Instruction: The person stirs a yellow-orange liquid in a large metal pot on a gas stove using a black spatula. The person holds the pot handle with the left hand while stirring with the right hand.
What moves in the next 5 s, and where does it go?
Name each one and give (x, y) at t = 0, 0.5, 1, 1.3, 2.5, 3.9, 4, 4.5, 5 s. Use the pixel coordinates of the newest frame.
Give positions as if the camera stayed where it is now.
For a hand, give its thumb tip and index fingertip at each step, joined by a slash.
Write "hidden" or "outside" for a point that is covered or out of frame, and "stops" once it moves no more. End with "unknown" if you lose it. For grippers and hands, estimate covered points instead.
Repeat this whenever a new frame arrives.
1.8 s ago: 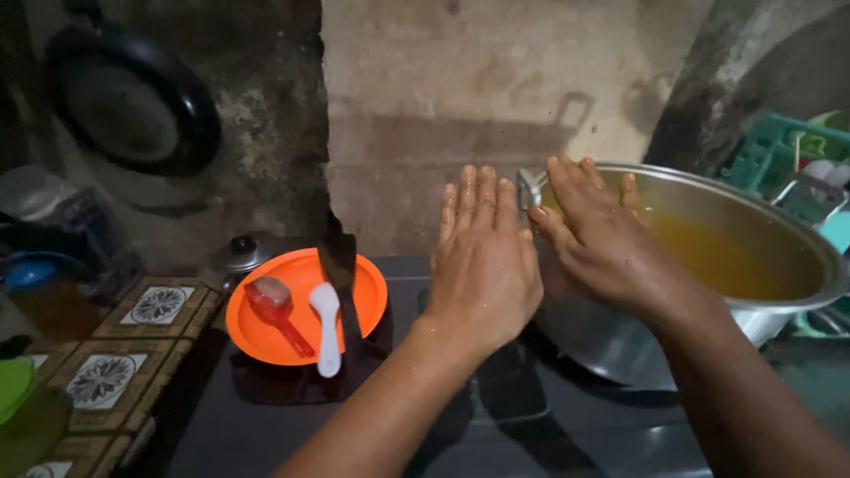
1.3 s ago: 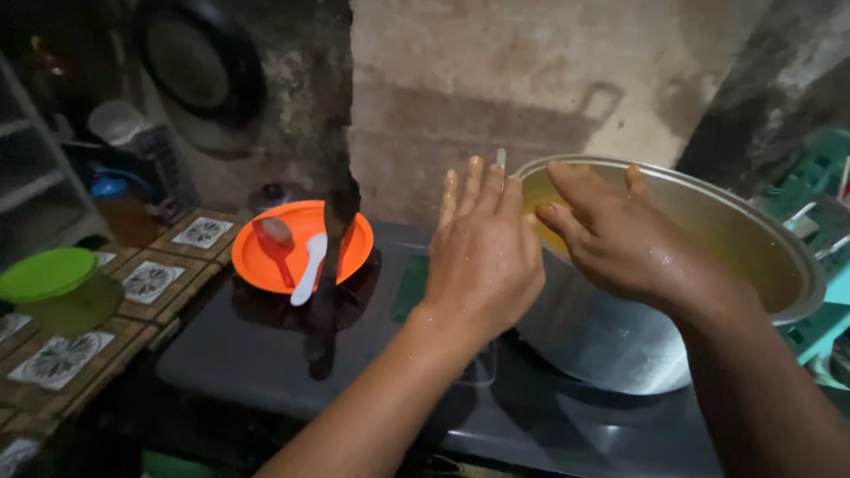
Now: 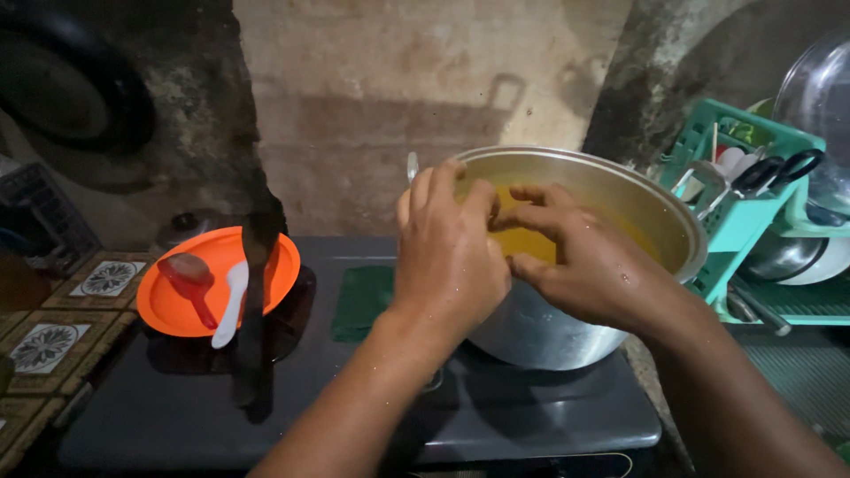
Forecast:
black spatula: (254, 304) (254, 304) (254, 304) (254, 304) (269, 275) (644, 138) (639, 142) (585, 199) (611, 213)
left hand: (491, 236)/(491, 199) (472, 236)/(480, 212) (465, 238)/(466, 203) (366, 287)/(348, 255) (288, 318)/(268, 289) (541, 263)/(508, 204) (539, 272)/(508, 212) (538, 272)/(511, 216) (547, 272)/(520, 219)
right hand: (511, 262)/(497, 221) (511, 252)/(495, 229) (502, 258)/(485, 231) (490, 263)/(481, 245) (438, 291)/(432, 276) (607, 139)/(608, 136) (598, 154)/(598, 167) (559, 213)/(567, 208) (607, 209)/(609, 201)

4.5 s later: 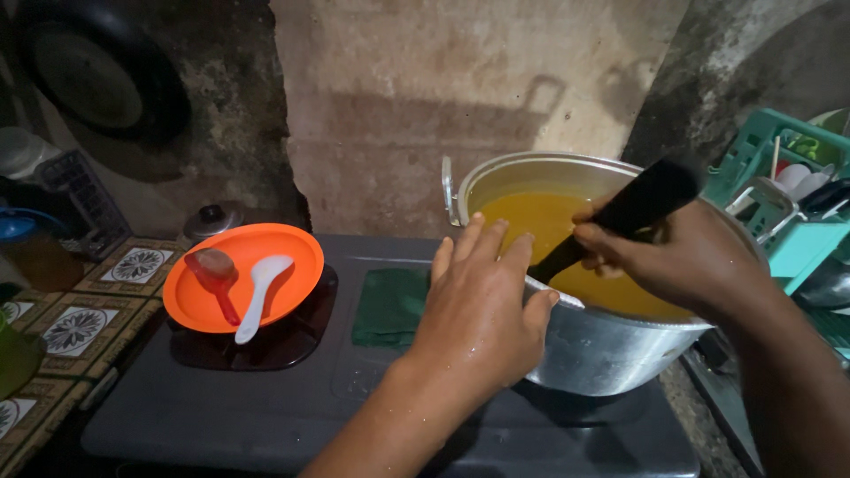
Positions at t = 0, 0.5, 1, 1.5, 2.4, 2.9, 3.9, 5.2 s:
black spatula: (604, 226) (630, 240) (694, 240) (687, 234) (592, 230) (609, 231) (705, 241) (652, 254)
left hand: (548, 299)/(522, 236) (557, 300)/(531, 240) (558, 300)/(536, 240) (555, 308)/(530, 249) (534, 306)/(511, 251) (551, 297)/(528, 243) (556, 299)/(534, 250) (442, 350)/(407, 290)
right hand: (573, 236)/(582, 231) (625, 234)/(627, 225) (693, 232)/(691, 226) (680, 214)/(697, 232) (587, 191)/(580, 223) (599, 216)/(598, 228) (714, 224)/(712, 232) (646, 244)/(658, 249)

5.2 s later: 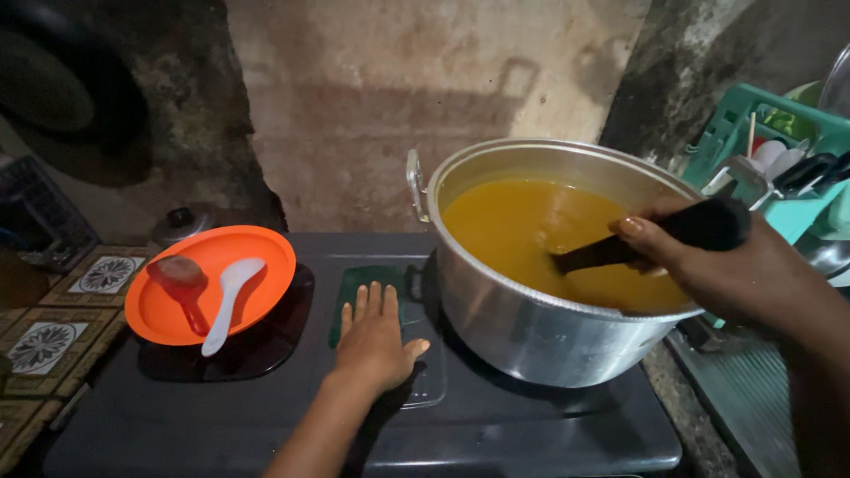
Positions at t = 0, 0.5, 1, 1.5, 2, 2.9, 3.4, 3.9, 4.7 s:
black spatula: (624, 247) (595, 253) (627, 250) (682, 239) (698, 235) (652, 248) (588, 242) (578, 240) (677, 231)
left hand: (423, 347)/(386, 287) (419, 381)/(380, 309) (415, 375)/(382, 325) (416, 366)/(384, 337) (415, 340)/(373, 294) (415, 341)/(373, 291) (418, 346)/(374, 292) (416, 350)/(374, 293) unknown
right hand: (625, 230)/(639, 233) (601, 230)/(596, 240) (641, 221)/(638, 231) (699, 212)/(695, 215) (697, 217)/(704, 217) (651, 225)/(649, 226) (582, 218)/(579, 222) (575, 219)/(578, 223) (682, 204)/(683, 208)

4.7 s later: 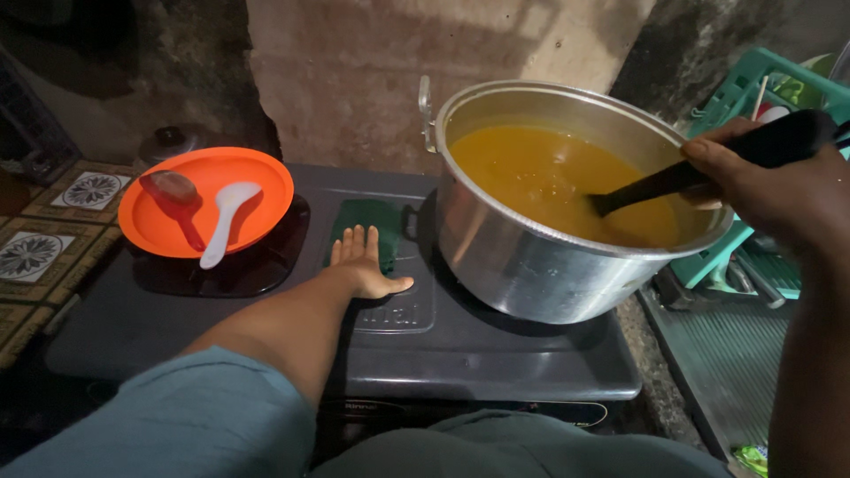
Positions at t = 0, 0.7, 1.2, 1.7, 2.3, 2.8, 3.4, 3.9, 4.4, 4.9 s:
black spatula: (684, 174) (684, 186) (631, 184) (589, 181) (605, 183) (655, 185) (702, 193) (697, 191) (672, 185) (624, 185)
right hand: (695, 146)/(693, 152) (685, 163)/(695, 162) (628, 161)/(636, 161) (589, 151)/(587, 161) (615, 153)/(613, 170) (674, 158)/(669, 165) (720, 170)/(718, 174) (716, 173)/(691, 194) (702, 160)/(697, 166) (658, 166)/(653, 181)

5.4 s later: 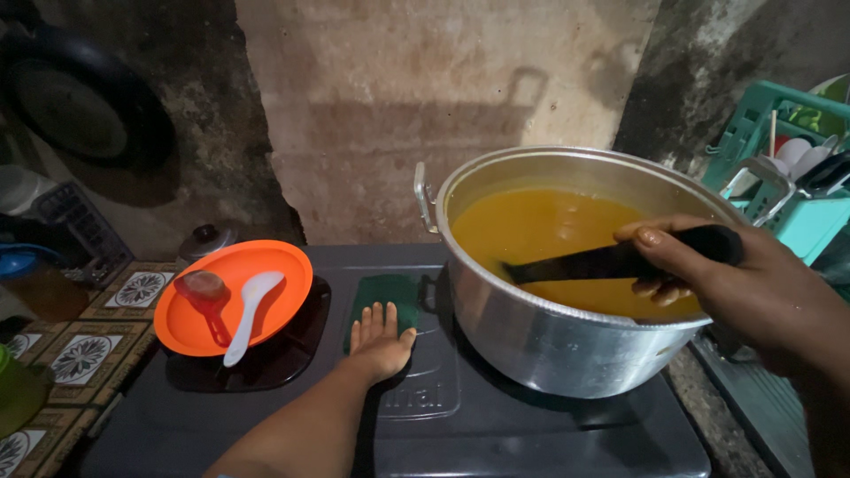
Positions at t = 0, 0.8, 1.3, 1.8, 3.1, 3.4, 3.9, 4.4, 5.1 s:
black spatula: (604, 263) (601, 249) (679, 243) (750, 251) (683, 277) (662, 285) (682, 284) (726, 275) (755, 263)
right hand: (643, 238)/(634, 244) (627, 240)/(631, 237) (722, 235)/(720, 230) (786, 228)/(779, 224) (728, 252)/(711, 257) (713, 254)/(696, 257) (734, 253)/(708, 261) (788, 235)/(770, 255) (804, 242)/(789, 243)

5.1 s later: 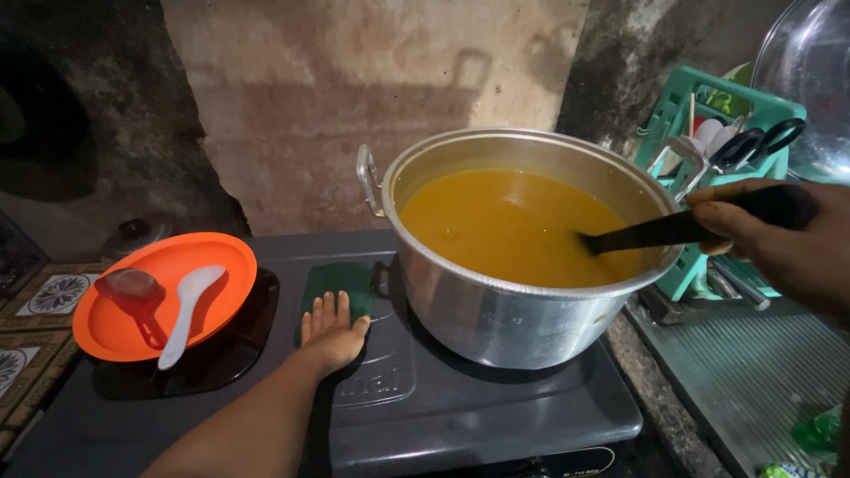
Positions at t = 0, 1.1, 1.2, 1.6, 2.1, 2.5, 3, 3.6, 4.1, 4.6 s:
black spatula: (671, 230) (646, 241) (637, 243) (595, 250) (569, 246) (552, 231) (593, 216) (693, 223) (701, 234) (663, 250)
right hand: (710, 208)/(699, 210) (686, 216)/(670, 219) (678, 220)/(661, 222) (623, 224)/(617, 225) (606, 222)/(600, 224) (588, 216)/(589, 212) (625, 208)/(627, 202) (728, 201)/(726, 205) (737, 196)/(732, 200) (708, 207)/(696, 219)

